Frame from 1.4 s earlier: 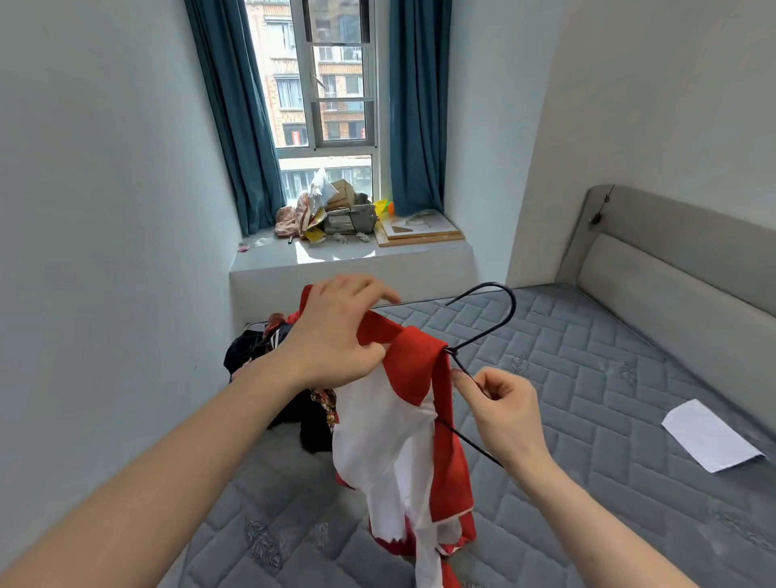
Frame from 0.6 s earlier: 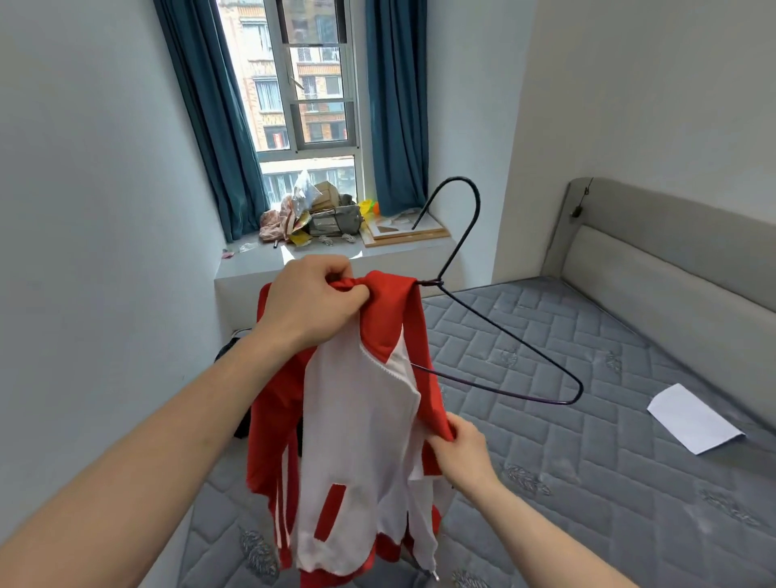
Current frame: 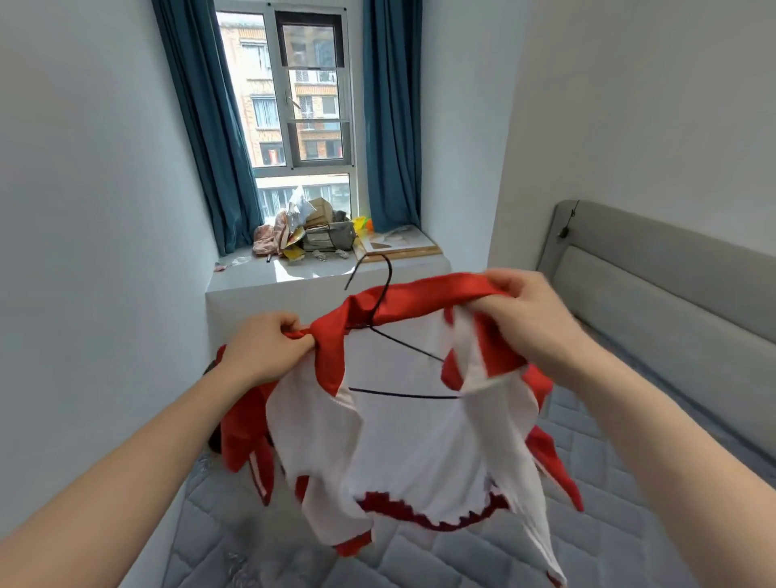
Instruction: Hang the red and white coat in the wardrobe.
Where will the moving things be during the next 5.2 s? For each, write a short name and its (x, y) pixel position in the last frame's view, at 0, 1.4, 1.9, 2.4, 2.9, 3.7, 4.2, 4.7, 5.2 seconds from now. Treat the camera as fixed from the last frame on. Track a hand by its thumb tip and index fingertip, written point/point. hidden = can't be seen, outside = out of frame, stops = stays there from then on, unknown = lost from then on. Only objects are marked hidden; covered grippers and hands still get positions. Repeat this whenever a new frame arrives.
red and white coat: (400, 406) outside hidden hidden hidden hidden hidden hidden hidden
black clothes hanger: (373, 327) outside hidden hidden hidden hidden hidden hidden hidden
left hand: (307, 336)/(288, 348) outside unknown
right hand: (465, 301)/(456, 304) outside unknown

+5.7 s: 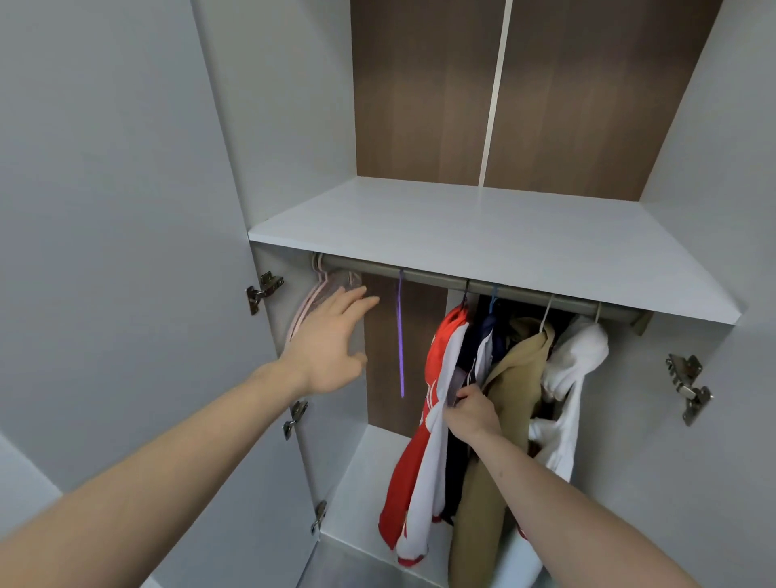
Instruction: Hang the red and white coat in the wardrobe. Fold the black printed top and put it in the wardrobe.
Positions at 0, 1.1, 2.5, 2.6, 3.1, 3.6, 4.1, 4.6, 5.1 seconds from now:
right hand: (450, 405)/(457, 395) outside unknown

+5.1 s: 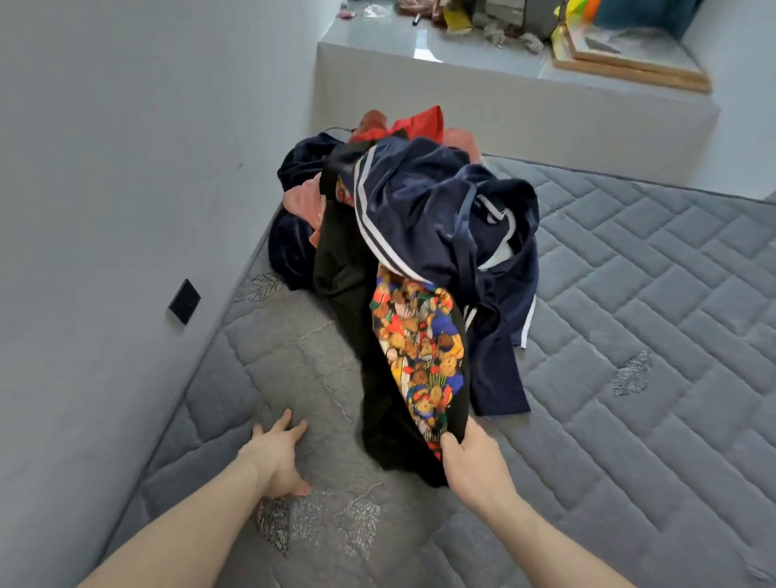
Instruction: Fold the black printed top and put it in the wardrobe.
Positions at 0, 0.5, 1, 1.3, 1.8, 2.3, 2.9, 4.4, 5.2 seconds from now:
black top with colorful bear print: (400, 346) outside hidden hidden hidden hidden hidden hidden hidden
left hand: (313, 486)/(304, 411) outside unknown

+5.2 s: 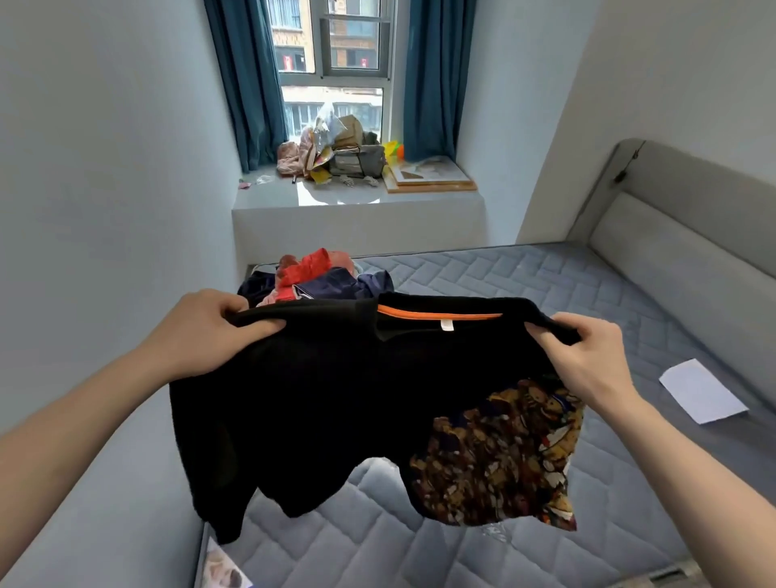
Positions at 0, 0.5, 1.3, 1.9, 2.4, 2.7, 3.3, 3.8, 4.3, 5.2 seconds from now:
black top with colorful bear print: (376, 406) (372, 436) (381, 470) (383, 466) (380, 466) (380, 467) (371, 461) (350, 451) (326, 431) (312, 454)
left hand: (280, 319)/(233, 338) (298, 310)/(279, 308) (360, 506)/(354, 483) (419, 531)/(398, 489) (420, 534)/(397, 491) (414, 535)/(398, 491) (408, 516)/(397, 489) (263, 472)/(237, 471) (196, 452)/(191, 455) (212, 487)/(202, 474)
right hand: (529, 319)/(550, 349) (462, 312)/(468, 324) (475, 486)/(496, 480) (532, 442)/(529, 445) (508, 447)/(523, 447) (518, 431)/(546, 446) (450, 424)/(459, 426) (419, 439)/(421, 445) (365, 378)/(359, 375) (316, 457)/(316, 435)

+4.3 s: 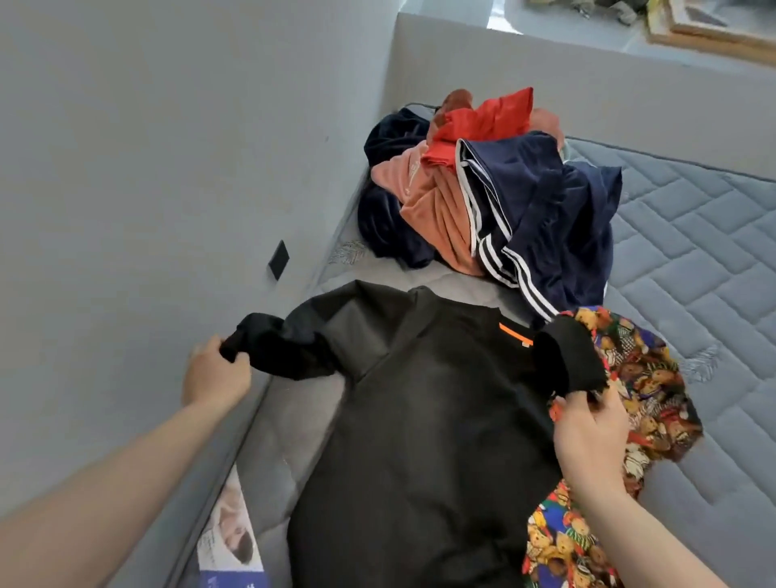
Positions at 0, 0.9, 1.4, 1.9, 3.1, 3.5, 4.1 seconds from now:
black top with colorful bear print: (449, 443) (407, 454) (416, 487) (446, 541) (429, 471) (432, 447) (422, 424)
left hand: (238, 357)/(231, 357) (245, 420)/(241, 391) outside outside (308, 414)/(309, 363) (305, 351)/(310, 354) (305, 301)/(301, 305)
right hand: (572, 384)/(561, 371) (412, 466)/(424, 427) outside outside (460, 471)/(492, 449) (454, 448)/(472, 455) (455, 428)/(463, 444)

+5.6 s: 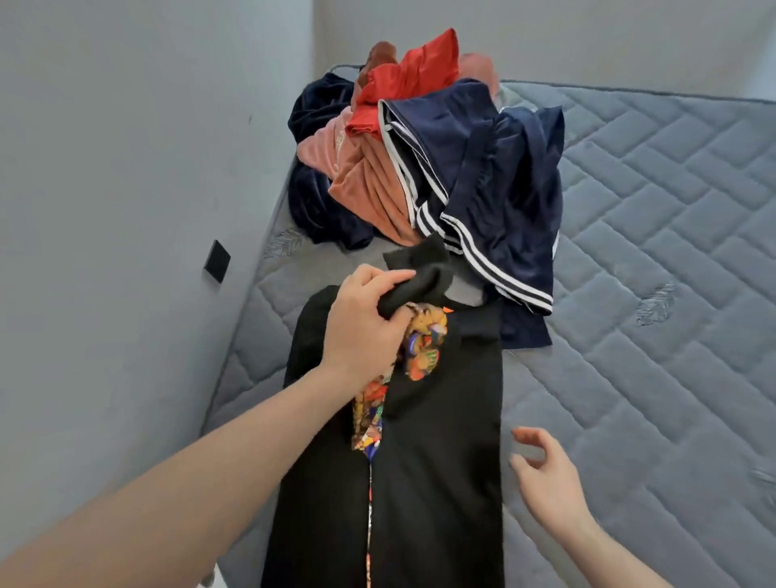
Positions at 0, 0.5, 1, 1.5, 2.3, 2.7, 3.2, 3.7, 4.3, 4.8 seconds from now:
black top with colorful bear print: (394, 443) (417, 472) (398, 513) (451, 520) (454, 487) (444, 443) (459, 423) (475, 440) (458, 504) (475, 527)
left hand: (407, 305)/(416, 273) (380, 464)/(381, 433) outside/(289, 572) outside/(479, 575) (434, 446)/(378, 406) (381, 398)/(356, 391) (456, 408)/(442, 401) (519, 492)/(534, 463) outside (461, 537)/(468, 516)
right hand: (517, 457)/(513, 433) (521, 531)/(526, 500) outside/(499, 551) outside/(505, 583) (515, 519)/(539, 490) (523, 405)/(566, 387) (468, 367)/(459, 359) (558, 432)/(553, 432) (474, 545)/(476, 540) (533, 555)/(545, 529)

